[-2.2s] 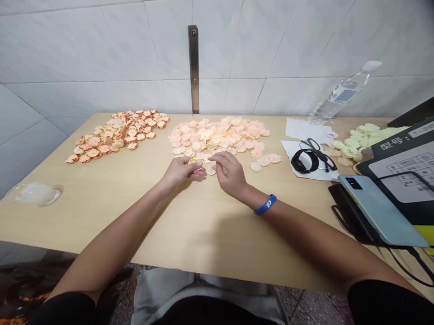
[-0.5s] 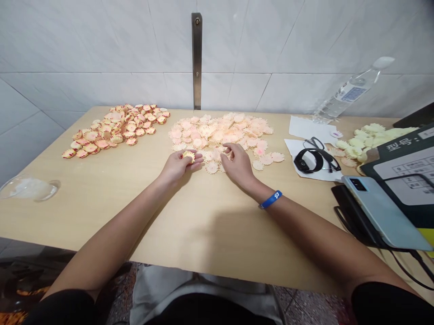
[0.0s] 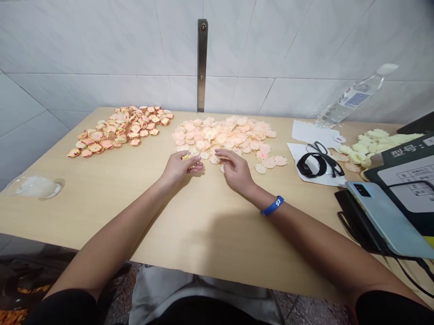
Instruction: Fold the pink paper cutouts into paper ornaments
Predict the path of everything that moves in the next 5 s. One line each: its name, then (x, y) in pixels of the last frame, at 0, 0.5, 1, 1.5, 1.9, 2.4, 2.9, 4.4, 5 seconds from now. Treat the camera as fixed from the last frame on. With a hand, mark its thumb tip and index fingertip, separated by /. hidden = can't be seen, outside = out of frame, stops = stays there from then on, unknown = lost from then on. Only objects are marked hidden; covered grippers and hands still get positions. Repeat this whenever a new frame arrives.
red-edged layered paper flower: (186, 157) (198, 166) (202, 169) (197, 169) (198, 164) (198, 165) (201, 171) (183, 157) (187, 160)
left hand: (203, 156)/(196, 161) (216, 164)/(207, 177) (206, 151)/(211, 164) (198, 148)/(202, 161) (205, 161)/(207, 160) (214, 170)/(205, 167) (217, 178)/(211, 177) (196, 153)/(193, 158) (202, 156)/(198, 165)
right hand: (224, 165)/(213, 156) (207, 172)/(206, 163) (200, 181)/(206, 165) (229, 150)/(228, 151) (227, 155)/(219, 151) (216, 169)/(205, 165) (211, 174)/(205, 178) (226, 159)/(218, 154) (229, 159)/(219, 158)

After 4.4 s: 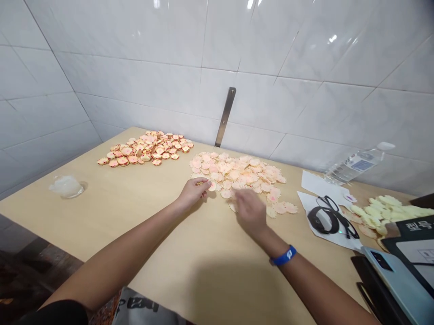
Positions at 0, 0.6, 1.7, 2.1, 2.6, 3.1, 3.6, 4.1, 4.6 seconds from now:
red-edged layered paper flower: (201, 183) (204, 187) (199, 182) (204, 187) (214, 199) (201, 183) (200, 184) (209, 189) (210, 188)
pale pink paper cutout: hidden hidden hidden hidden hidden (224, 202) (238, 207) stops
pale pink paper cutout: hidden hidden hidden hidden hidden hidden hidden (231, 190) (238, 195)
left hand: (214, 183)/(209, 186) (219, 187)/(213, 194) (216, 182)/(209, 188) (222, 192)/(207, 197) (225, 208)/(216, 203) (216, 184)/(210, 190) (216, 182)/(211, 188) (221, 190)/(220, 191) (222, 187)/(219, 191)
right hand: (240, 195)/(234, 188) (243, 196)/(234, 192) (235, 194)/(232, 187) (243, 188)/(240, 184) (223, 204)/(220, 206) (228, 199)/(228, 205) (253, 184)/(252, 180) (232, 190)/(231, 194) (242, 188)/(244, 176)

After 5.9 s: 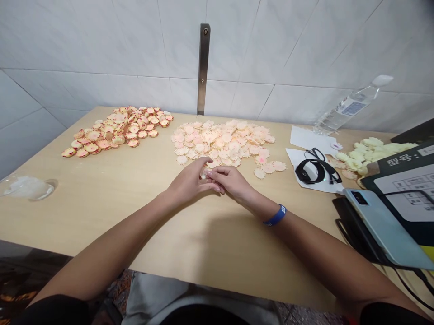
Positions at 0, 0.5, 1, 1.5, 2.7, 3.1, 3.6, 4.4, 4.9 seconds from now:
red-edged layered paper flower: (205, 176) (191, 162) (189, 162) (186, 163) (199, 168) (203, 174) (203, 176) (193, 163) (196, 167)
left hand: (221, 187)/(212, 162) (195, 154)/(196, 157) (203, 157)/(199, 165) (195, 150)/(189, 165) (210, 163)/(206, 170) (212, 177)/(202, 179) (218, 187)/(207, 170) (202, 159)/(201, 160) (211, 166)/(206, 172)
right hand: (205, 172)/(211, 183) (223, 161)/(228, 167) (216, 165)/(220, 171) (217, 176)/(225, 178) (224, 161)/(218, 156) (206, 176)/(207, 176) (206, 173)/(208, 180) (230, 151)/(229, 155) (217, 164)/(213, 170)

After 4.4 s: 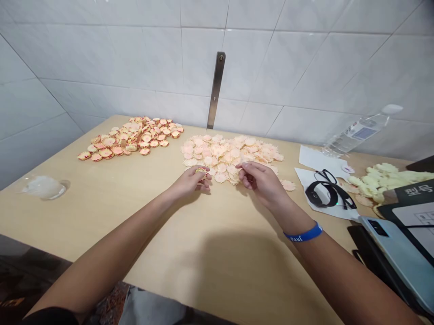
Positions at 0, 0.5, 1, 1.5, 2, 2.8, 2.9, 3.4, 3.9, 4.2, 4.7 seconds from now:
red-edged layered paper flower: (201, 172) (205, 177) (212, 187) (205, 174) (204, 175) (209, 184) (207, 183) (196, 171) (207, 180) (207, 182) (211, 185)
pale pink paper cutout: hidden hidden hidden hidden hidden hidden hidden (222, 185) (220, 176) hidden hidden
left hand: (211, 169)/(210, 171) (220, 177)/(214, 183) (220, 194)/(207, 193) (213, 169)/(212, 173) (211, 169)/(209, 176) (218, 190)/(207, 189) (220, 193)/(208, 190) (205, 160)/(201, 171) (218, 176)/(209, 181) (215, 186)/(205, 187) (223, 186)/(207, 194)
right hand: (241, 165)/(239, 168) (226, 176)/(221, 181) (215, 187)/(212, 192) (247, 161)/(242, 155) (231, 174)/(221, 173) (220, 187)/(212, 184) (221, 187)/(212, 186) (233, 179)/(225, 179) (227, 177)/(220, 177) (213, 191)/(209, 185) (225, 181)/(222, 189)

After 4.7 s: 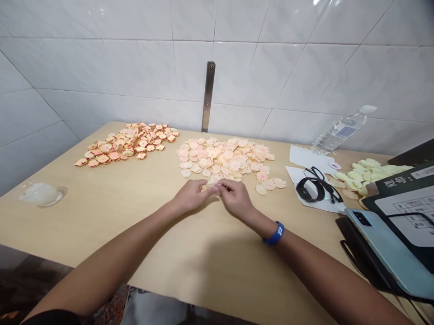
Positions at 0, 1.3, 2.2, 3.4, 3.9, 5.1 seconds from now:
left hand: (218, 188)/(203, 197) (209, 175)/(205, 181) (210, 173)/(210, 188) (216, 186)/(205, 191) (211, 181)/(208, 195) (203, 170)/(205, 167)
right hand: (220, 183)/(217, 191) (216, 187)/(209, 188) (208, 190)/(209, 197) (215, 183)/(216, 197) (210, 189)/(213, 196) (213, 185)/(215, 196)

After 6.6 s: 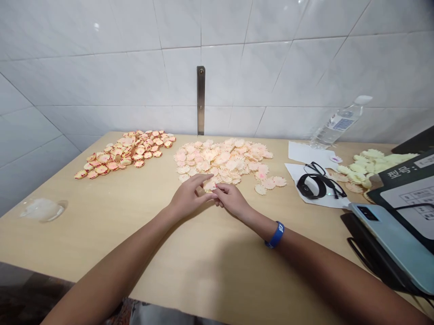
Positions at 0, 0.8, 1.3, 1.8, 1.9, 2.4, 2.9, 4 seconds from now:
left hand: (213, 189)/(213, 178) (211, 185)/(206, 186) (210, 185)/(206, 199) (207, 182)/(200, 202) (206, 180)/(200, 200) (203, 182)/(204, 188) (203, 178)/(204, 173) (206, 183)/(203, 199)

